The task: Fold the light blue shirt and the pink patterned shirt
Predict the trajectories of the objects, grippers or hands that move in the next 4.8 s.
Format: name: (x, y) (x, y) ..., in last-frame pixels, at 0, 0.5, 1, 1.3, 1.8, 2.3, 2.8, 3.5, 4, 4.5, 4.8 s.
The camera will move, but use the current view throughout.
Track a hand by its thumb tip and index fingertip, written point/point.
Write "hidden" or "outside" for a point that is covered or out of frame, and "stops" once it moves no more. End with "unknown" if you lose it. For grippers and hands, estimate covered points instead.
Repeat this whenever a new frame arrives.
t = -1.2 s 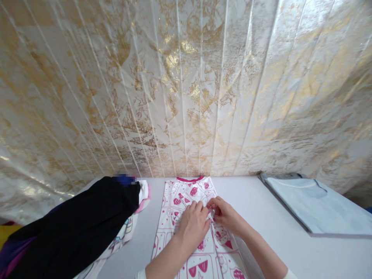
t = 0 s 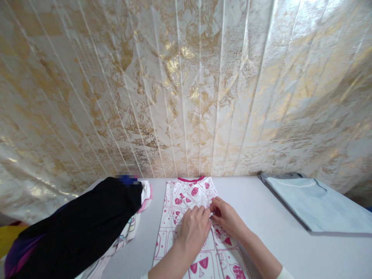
pink patterned white shirt: (196, 240) (196, 238) (196, 234) (195, 235) (196, 238) (196, 240) (197, 244) (197, 251) (198, 261) (200, 263) (200, 268)
left hand: (209, 221)/(209, 218) (227, 248)/(218, 217) (224, 239)/(215, 212) (226, 242)/(216, 213) (187, 200)/(185, 187) (185, 199)/(180, 186) (196, 220)/(194, 202) (185, 259)/(185, 229) outside/(190, 266) outside outside
right hand: (217, 217)/(214, 214) (221, 205)/(212, 203) (211, 195)/(204, 187) (206, 191)/(206, 182) (202, 198)/(203, 186) (199, 199)/(204, 186) (198, 205)/(198, 192) (209, 238)/(204, 215) outside/(218, 268) outside/(220, 266) outside

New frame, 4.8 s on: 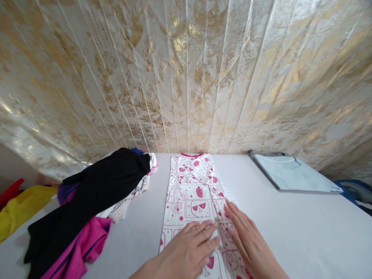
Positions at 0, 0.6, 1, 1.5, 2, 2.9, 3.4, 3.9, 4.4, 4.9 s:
pink patterned white shirt: (195, 201) (195, 203) (196, 203) (196, 203) (196, 201) (195, 193) stops
left hand: (211, 262)/(221, 240) (228, 275)/(231, 263) (241, 273)/(237, 269) (234, 261)/(236, 262) (218, 201)/(221, 189) (210, 185)/(213, 175) unknown
right hand: (229, 232)/(225, 208) (246, 249)/(241, 256) outside/(244, 276) (256, 267)/(251, 268) unknown

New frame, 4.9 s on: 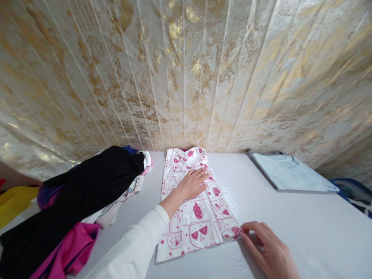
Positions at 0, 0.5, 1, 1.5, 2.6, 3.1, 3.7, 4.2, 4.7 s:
left hand: (208, 185)/(210, 175) (207, 184)/(211, 180) (208, 186)/(211, 178) (214, 204)/(220, 202) (217, 241)/(226, 234) (173, 261)/(182, 235) (184, 234)/(194, 217) (199, 174)/(204, 173) (205, 181)/(209, 178)
right hand: (243, 234)/(243, 235) (239, 229)/(244, 237) (247, 239)/(247, 245) (246, 230)/(238, 228) (228, 230)/(219, 207) (218, 256)/(214, 218) (223, 212)/(211, 197) (214, 182)/(208, 182) (217, 182)/(206, 172)

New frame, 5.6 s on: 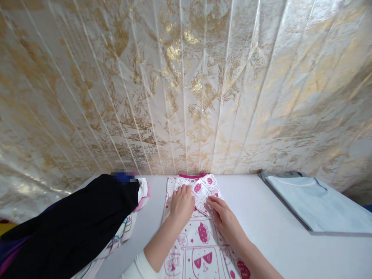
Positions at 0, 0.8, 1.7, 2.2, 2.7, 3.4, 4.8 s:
left hand: (193, 198)/(195, 193) (216, 224)/(219, 204) (221, 221)/(216, 202) (217, 224)/(204, 198) (186, 205)/(183, 191) (171, 190)/(171, 183) (215, 217)/(213, 199)
right hand: (216, 211)/(205, 203) (224, 216)/(215, 198) (215, 180)/(213, 174) (210, 193)/(205, 186) (198, 203)/(199, 189) (197, 204)/(199, 190) (208, 176)/(207, 178)

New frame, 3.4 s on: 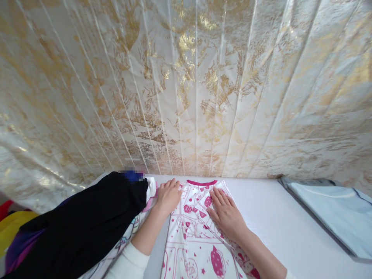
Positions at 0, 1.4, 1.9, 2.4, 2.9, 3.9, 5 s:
pink patterned white shirt: (203, 246) (205, 238) (207, 243) (205, 251) (208, 254) (213, 254) (205, 250)
left hand: (181, 191)/(180, 183) (229, 226)/(226, 205) (227, 222)/(226, 203) (229, 239)/(235, 215) (220, 224)/(234, 225) (239, 248)/(240, 237) (185, 222)/(191, 223)
right hand: (208, 208)/(209, 192) (220, 178)/(219, 181) (226, 186)/(220, 180) (243, 236)/(233, 223) (248, 235)/(241, 218) (249, 240)/(235, 236) (213, 207)/(211, 195)

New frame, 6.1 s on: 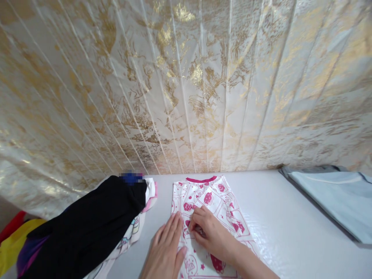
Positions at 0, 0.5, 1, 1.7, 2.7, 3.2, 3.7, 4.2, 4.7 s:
pink patterned white shirt: (206, 245) (207, 236) (208, 238) (206, 238) (205, 239) (207, 247) (205, 246) (206, 246) (208, 249)
left hand: (180, 242)/(184, 218) (224, 225)/(226, 203) (236, 222)/(231, 200) (186, 191)/(180, 179) (186, 192)/(184, 179) (199, 201)/(193, 186) (178, 220)/(184, 218) (180, 229)/(185, 225) (177, 247)/(186, 236)
right hand: (198, 233)/(192, 236) (232, 189)/(220, 183) (222, 176)/(222, 178) (202, 198)/(203, 184) (213, 187)/(214, 177) (202, 204)/(207, 187) (203, 218)/(196, 217) (193, 230)/(188, 228) (191, 228)/(190, 230)

